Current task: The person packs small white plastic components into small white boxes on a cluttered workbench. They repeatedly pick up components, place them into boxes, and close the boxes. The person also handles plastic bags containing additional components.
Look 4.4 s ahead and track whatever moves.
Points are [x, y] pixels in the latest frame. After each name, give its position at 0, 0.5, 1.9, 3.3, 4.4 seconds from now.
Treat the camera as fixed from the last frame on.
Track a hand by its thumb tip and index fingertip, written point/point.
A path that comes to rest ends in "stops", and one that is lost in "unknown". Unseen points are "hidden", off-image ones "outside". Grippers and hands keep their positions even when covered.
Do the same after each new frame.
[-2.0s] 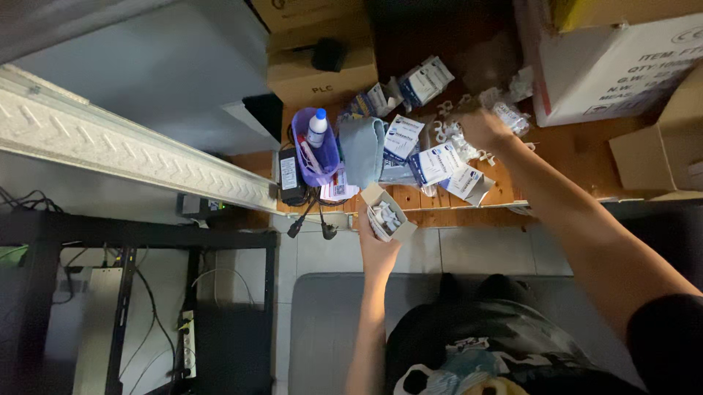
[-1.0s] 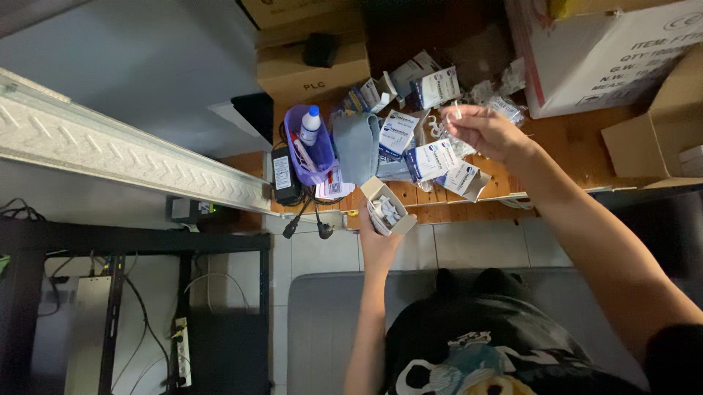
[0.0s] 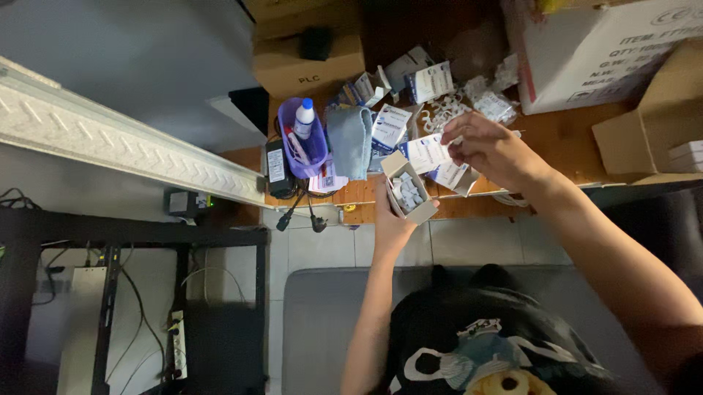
small white cardboard box: [406, 191] [425, 190] [399, 204] [499, 207] [467, 190]
white plastic cable clip: hidden hidden [457, 102] [537, 173] hidden
left hand: [437, 205]/[404, 172] [449, 202]/[418, 173] [426, 213]/[395, 188] [534, 227]/[494, 185] [482, 208]/[447, 172]
right hand: [461, 144]/[451, 136] [481, 108]/[475, 107] [469, 104]/[459, 109] [562, 172]/[549, 176] [482, 226]/[494, 184]

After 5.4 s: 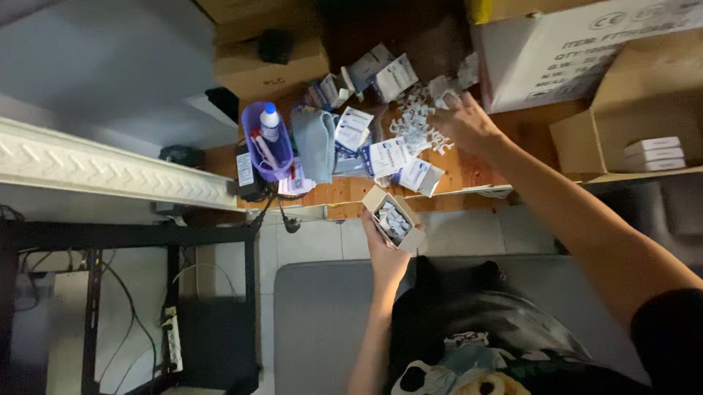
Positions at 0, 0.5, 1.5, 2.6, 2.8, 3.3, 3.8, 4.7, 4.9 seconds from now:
small white cardboard box: [393, 221] [397, 205] [549, 196] [490, 187] [478, 172] [518, 168] [520, 154] [542, 147] [542, 147]
white plastic cable clip: hidden [441, 123] [542, 172] [507, 152] [520, 147] [506, 171] [508, 169] [512, 166] [496, 162]
left hand: [419, 229]/[373, 201] [422, 216]/[387, 186] [546, 213]/[506, 166] [502, 208]/[473, 165] [490, 190]/[456, 151] [533, 181]/[515, 159] [525, 175]/[494, 137] [506, 174]/[506, 157] [492, 172]/[485, 149]
right hand: [442, 128]/[429, 119] [450, 123]/[449, 123] [552, 179]/[549, 170] [522, 143]/[514, 144] [510, 140]/[499, 145] [508, 169]/[506, 161] [506, 156]/[510, 144] [523, 168]/[519, 154] [549, 139]/[532, 145]

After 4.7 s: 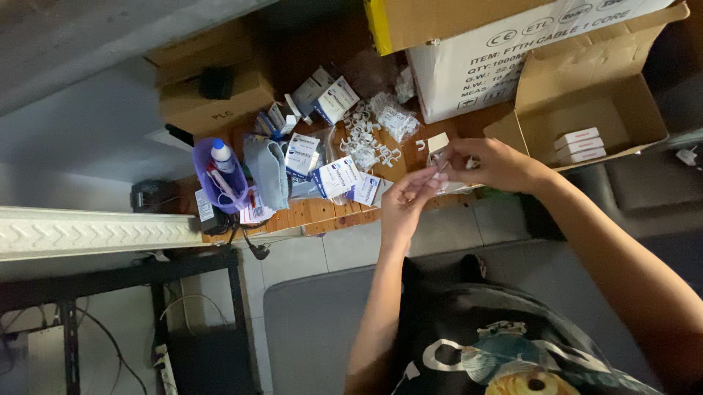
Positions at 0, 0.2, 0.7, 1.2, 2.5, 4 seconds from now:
white plastic cable clip: [442, 176] [429, 172] [430, 167] [428, 167] [425, 176] hidden
left hand: [435, 183]/[436, 167] [425, 182]/[420, 161] [422, 173]/[422, 160] [413, 173]/[423, 160] [420, 184]/[421, 166] [444, 190]/[441, 171]
right hand: [450, 177]/[447, 163] [462, 151]/[450, 157] [447, 172]/[439, 153] [441, 173]/[443, 161] [442, 168]/[435, 165] [479, 167]/[478, 158]

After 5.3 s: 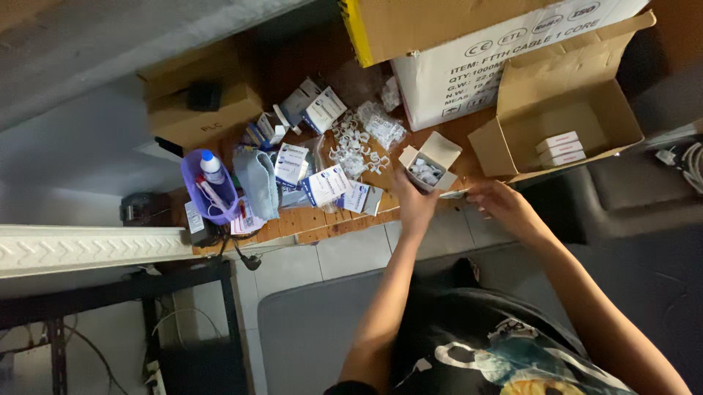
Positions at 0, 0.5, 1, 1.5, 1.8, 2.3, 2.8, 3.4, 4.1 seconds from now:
left hand: [439, 187]/[404, 161] [442, 180]/[401, 172] [436, 187]/[423, 172] [438, 187]/[420, 168] [442, 187]/[422, 168] [441, 189]/[430, 172] [435, 183]/[421, 163] [431, 187]/[419, 162] [417, 193]/[427, 159]
right hand: [479, 198]/[474, 194] [474, 190]/[467, 187] [447, 180]/[458, 164] [460, 177]/[465, 159] [453, 182]/[456, 174] [456, 181]/[456, 170] [460, 176]/[462, 170] [459, 183]/[451, 152] [450, 182]/[448, 153]

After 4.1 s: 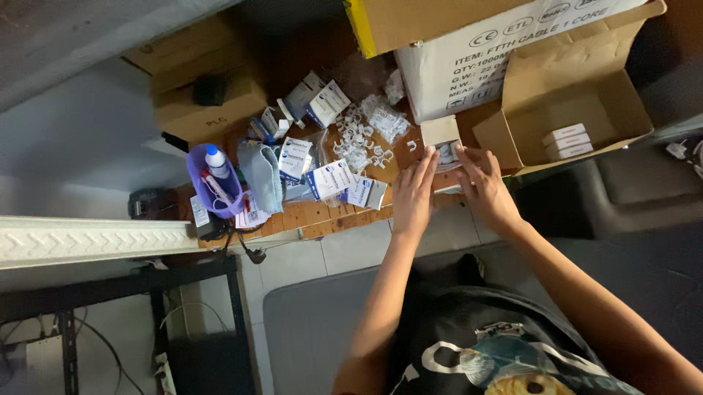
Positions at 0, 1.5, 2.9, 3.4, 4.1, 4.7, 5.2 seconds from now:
small white cardboard box: [444, 153] [447, 156] [450, 160] [480, 146] [598, 101] [588, 96] [609, 89]
left hand: [423, 187]/[434, 152] [432, 167]/[427, 153] [438, 168]/[433, 151] [460, 157]/[445, 131] [601, 155]/[585, 124] [593, 150]/[575, 125] [529, 161]/[517, 139]
right hand: [458, 175]/[456, 146] [464, 160]/[460, 148] [456, 177]/[454, 159] [500, 158]/[497, 119] [621, 109]/[613, 76] [624, 106]/[614, 67] [605, 120]/[597, 87]

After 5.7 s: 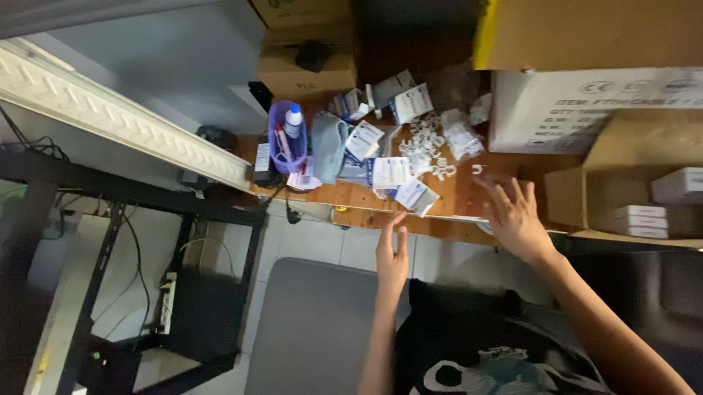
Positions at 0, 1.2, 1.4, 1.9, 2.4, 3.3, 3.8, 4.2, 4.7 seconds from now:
crumpled clear plastic bag: [453, 88] [453, 88] [453, 88] [455, 82] [359, 144] [397, 345] outside [437, 346] [378, 255]
left hand: [403, 228]/[405, 215] [347, 202]/[351, 189] [339, 208]/[342, 196] [330, 221]/[334, 210] [333, 219]/[353, 204] [426, 316]/[420, 269] [441, 325]/[432, 303] [417, 302]/[405, 279] [375, 240]/[405, 234]
right hand: [487, 207]/[487, 181] [440, 148]/[433, 129] [448, 120]/[448, 103] [454, 106]/[469, 124] [436, 157]/[422, 158] [445, 310]/[454, 298] [493, 358]/[493, 341] [469, 330]/[478, 284] [417, 281]/[413, 268]

